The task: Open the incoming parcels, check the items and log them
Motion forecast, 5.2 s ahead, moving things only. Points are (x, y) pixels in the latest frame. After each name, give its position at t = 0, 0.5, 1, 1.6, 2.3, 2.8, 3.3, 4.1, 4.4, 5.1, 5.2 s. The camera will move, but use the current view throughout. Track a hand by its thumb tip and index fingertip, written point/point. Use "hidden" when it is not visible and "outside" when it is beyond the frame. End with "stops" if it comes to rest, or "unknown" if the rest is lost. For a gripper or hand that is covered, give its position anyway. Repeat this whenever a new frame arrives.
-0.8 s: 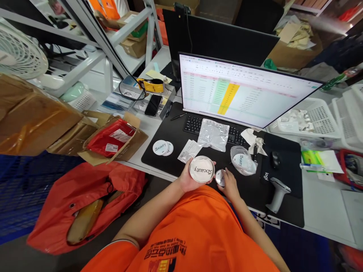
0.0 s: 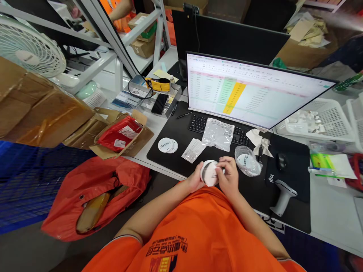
white round beauty jar: (209, 173) (213, 173) (209, 174) (203, 163) (191, 169) (161, 157) (156, 153) stops
white round beauty jar: (246, 162) (246, 162) (246, 162) (246, 162) (246, 162) (246, 159) (248, 161) (214, 164) (210, 164) (210, 167) (212, 168)
white jar lid: hidden hidden hidden (227, 170) (191, 166) (161, 157) (156, 152) stops
white jar lid: hidden hidden hidden hidden hidden hidden (248, 159) (217, 163) (211, 164) (228, 180) (230, 181)
left hand: (204, 159)/(217, 165) (206, 159)/(221, 165) (208, 163)/(220, 167) (196, 154)/(208, 156) (191, 167)/(192, 163) (161, 156)/(157, 155) (155, 153)/(149, 150) (214, 170)/(215, 155) (203, 157)/(211, 158) (202, 154)/(216, 156) (203, 155)/(217, 157)
right hand: (218, 166)/(217, 166) (246, 163)/(237, 161) (211, 166)/(220, 151) (222, 171)/(228, 160) (198, 172)/(202, 154) (245, 163)/(245, 156) (241, 165)/(251, 154) (214, 170)/(219, 155) (206, 170)/(214, 151) (226, 173)/(224, 166) (227, 170)/(222, 164)

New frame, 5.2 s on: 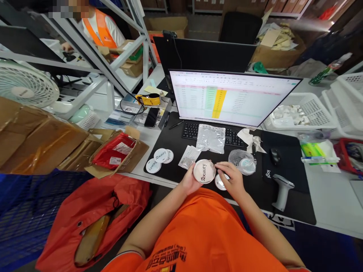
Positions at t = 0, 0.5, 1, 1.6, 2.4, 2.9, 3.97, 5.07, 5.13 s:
white round beauty jar: (204, 172) (204, 175) (204, 171) (207, 178) (199, 172) (200, 173) (181, 172) (172, 172) (172, 172)
white jar lid: (222, 181) (222, 181) (222, 181) (222, 181) (222, 180) (205, 172) hidden hidden hidden
left hand: (196, 161)/(209, 161) (197, 163)/(209, 165) (196, 161)/(212, 162) (199, 165)/(215, 169) (192, 162)/(207, 167) (196, 163)/(208, 165) (186, 176)/(179, 165) (207, 168)/(208, 165) (213, 166)/(215, 165)
right hand: (220, 172)/(215, 167) (215, 168)/(210, 168) (206, 195)/(197, 199) (214, 174)/(211, 170) (217, 175)/(220, 167) (205, 182)/(205, 165) (241, 163)/(236, 160) unknown

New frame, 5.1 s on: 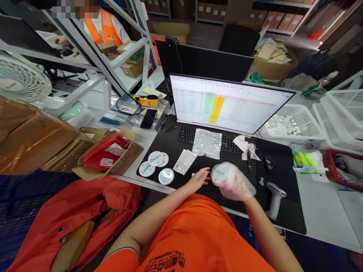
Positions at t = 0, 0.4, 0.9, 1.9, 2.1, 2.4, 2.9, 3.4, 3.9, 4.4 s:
white round beauty jar: hidden (222, 180) (217, 177) (216, 175) (216, 178) (206, 167) (208, 173) (207, 173) (205, 174) (207, 180)
white jar lid: hidden hidden (215, 177) (215, 177) (218, 185) (222, 177) stops
clear bubble wrap bag: hidden (223, 184) (217, 169) stops
left hand: (208, 172)/(210, 171) (204, 165)/(206, 170) (207, 176)/(212, 169) unknown

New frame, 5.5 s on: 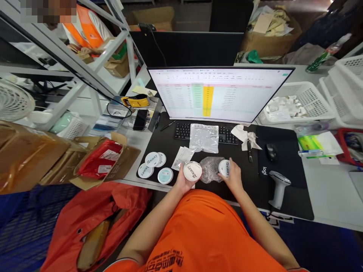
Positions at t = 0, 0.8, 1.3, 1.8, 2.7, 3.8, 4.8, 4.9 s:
white round beauty jar: (192, 172) (207, 177) (208, 176) (201, 176) (192, 174) (194, 175) (201, 175) (204, 174)
white jar lid: (225, 168) (209, 177) hidden hidden hidden hidden hidden hidden
silver foil pouch: (204, 138) (204, 138) (204, 138) (204, 138) (204, 138) (204, 138) (211, 157) (212, 158)
left hand: (182, 163)/(197, 164) (209, 177)/(210, 168) (206, 172)/(205, 170) (201, 174)/(198, 174) (191, 172)/(190, 172) (192, 173)/(191, 173) (199, 172)/(200, 169) (203, 172)/(204, 170)
right hand: (218, 173)/(227, 158) (206, 186)/(211, 168) (258, 180)/(261, 172) (276, 181)/(281, 176) (267, 149)/(272, 146) (268, 150)/(272, 146) (219, 175)/(217, 174) (221, 177)/(219, 176)

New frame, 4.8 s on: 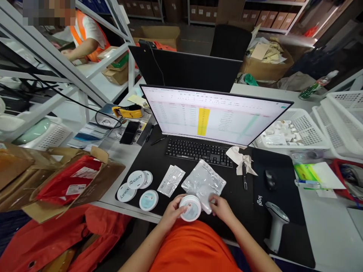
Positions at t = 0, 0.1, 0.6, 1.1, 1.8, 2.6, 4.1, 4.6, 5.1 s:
white round beauty jar: (149, 200) (149, 200) (149, 200) (149, 200) (149, 200) (149, 200) hidden (141, 193) (144, 198)
white round beauty jar: (190, 208) (193, 207) (195, 203) (193, 203) (192, 201) (142, 212) hidden (135, 192) (134, 196)
stacked pair of white beauty jars: (139, 180) (139, 180) (139, 180) (139, 180) (139, 180) (139, 180) hidden (212, 220) (195, 225)
silver foil pouch: (204, 184) (204, 185) (203, 186) (203, 186) (203, 186) (204, 191) stops
left hand: (188, 206)/(189, 199) (193, 206)/(194, 201) (196, 203)/(196, 200) (195, 200)/(195, 197) (193, 199)/(193, 196) (138, 211)/(139, 211) unknown
right hand: (212, 205)/(209, 203) (213, 208)/(211, 207) (214, 156)/(208, 149) (217, 171)/(211, 163) (220, 175)/(216, 169) (211, 202)/(207, 199) unknown

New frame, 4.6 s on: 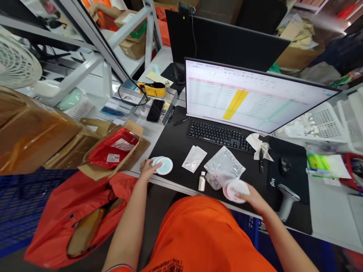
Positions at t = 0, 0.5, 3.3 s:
stacked pair of white beauty jars: (235, 190) (216, 195) hidden
left hand: (161, 163)/(154, 162) (169, 171)/(160, 166) outside
right hand: (222, 178)/(222, 174) (220, 200)/(213, 186) outside

